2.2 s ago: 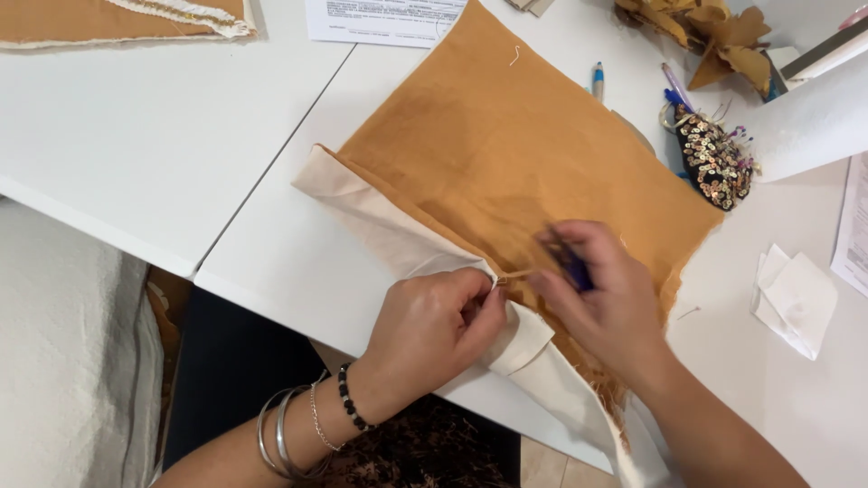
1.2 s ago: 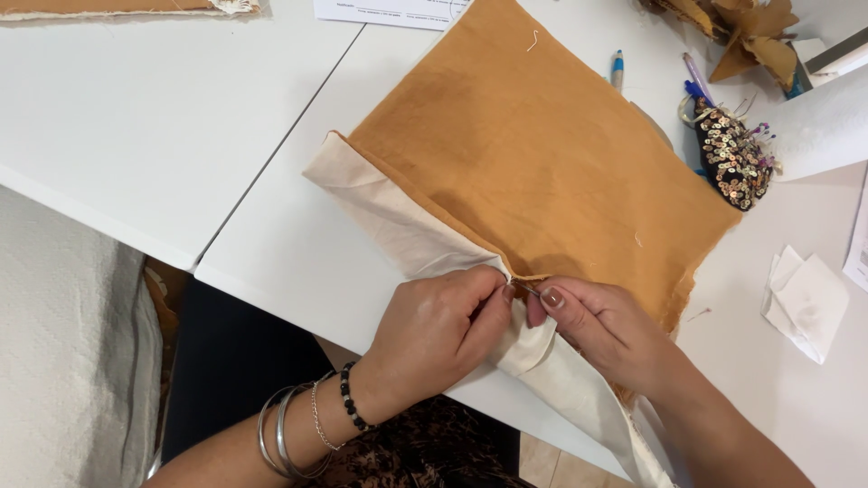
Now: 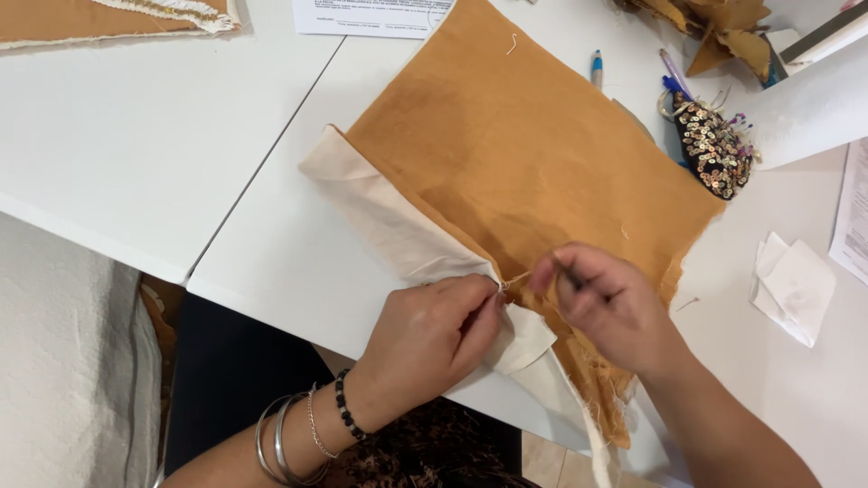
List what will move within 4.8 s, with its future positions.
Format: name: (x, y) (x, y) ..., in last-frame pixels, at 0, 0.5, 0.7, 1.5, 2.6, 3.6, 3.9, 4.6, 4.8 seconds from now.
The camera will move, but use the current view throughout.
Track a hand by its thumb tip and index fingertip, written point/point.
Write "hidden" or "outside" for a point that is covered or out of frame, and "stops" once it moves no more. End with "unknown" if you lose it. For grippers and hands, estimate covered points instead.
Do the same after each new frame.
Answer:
orange fabric piece with cream lining: (515, 203) (529, 213) (530, 214) (519, 205) (517, 205) (548, 216) (555, 219) (518, 227) (502, 237)
blue-handled thread snips: (570, 275) (543, 278) (563, 287) (535, 302) (521, 294) (558, 267) (563, 314) (524, 305) (545, 328)
left hand: (494, 301)/(481, 319) (486, 331)/(475, 346) (496, 319)/(479, 333) (490, 300)/(477, 318) (491, 301)/(481, 317) (485, 329)/(476, 347) (470, 327)/(465, 315) (409, 307)/(359, 302) (383, 341)/(429, 315)
right hand: (577, 296)/(542, 276) (513, 283)/(509, 262) (525, 287)/(524, 272) (548, 296)/(527, 333) (534, 286)/(523, 331) (526, 268)/(531, 249) (531, 312)/(528, 293) (499, 317)/(496, 289) (509, 325)/(507, 315)

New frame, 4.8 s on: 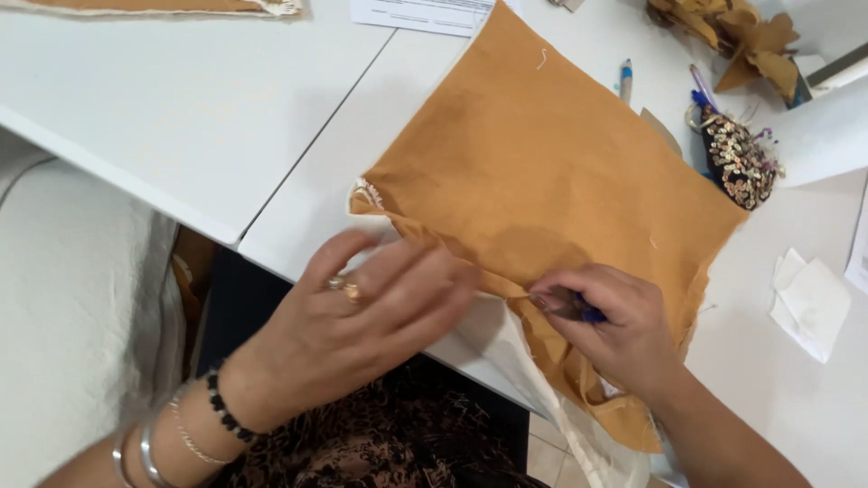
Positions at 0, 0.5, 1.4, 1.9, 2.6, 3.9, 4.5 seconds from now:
orange fabric piece with cream lining: (542, 214) (530, 212) (527, 218) (525, 211) (523, 212) (527, 210) (534, 210)
blue-handled thread snips: (574, 308) (550, 303) (562, 289) (531, 312) (524, 307) (509, 310) (541, 306)
left hand: (428, 301)/(475, 278) (393, 230)/(345, 252) (480, 313)/(461, 335) (489, 310)/(478, 311) (488, 312)/(468, 323) (498, 313)/(475, 322) (501, 319)/(486, 317)
right hand: (538, 304)/(537, 294) (533, 303)/(526, 294) (523, 286)/(524, 277) (547, 310)/(526, 338) (537, 303)/(530, 341) (520, 304)/(521, 323) (556, 304)/(528, 300)

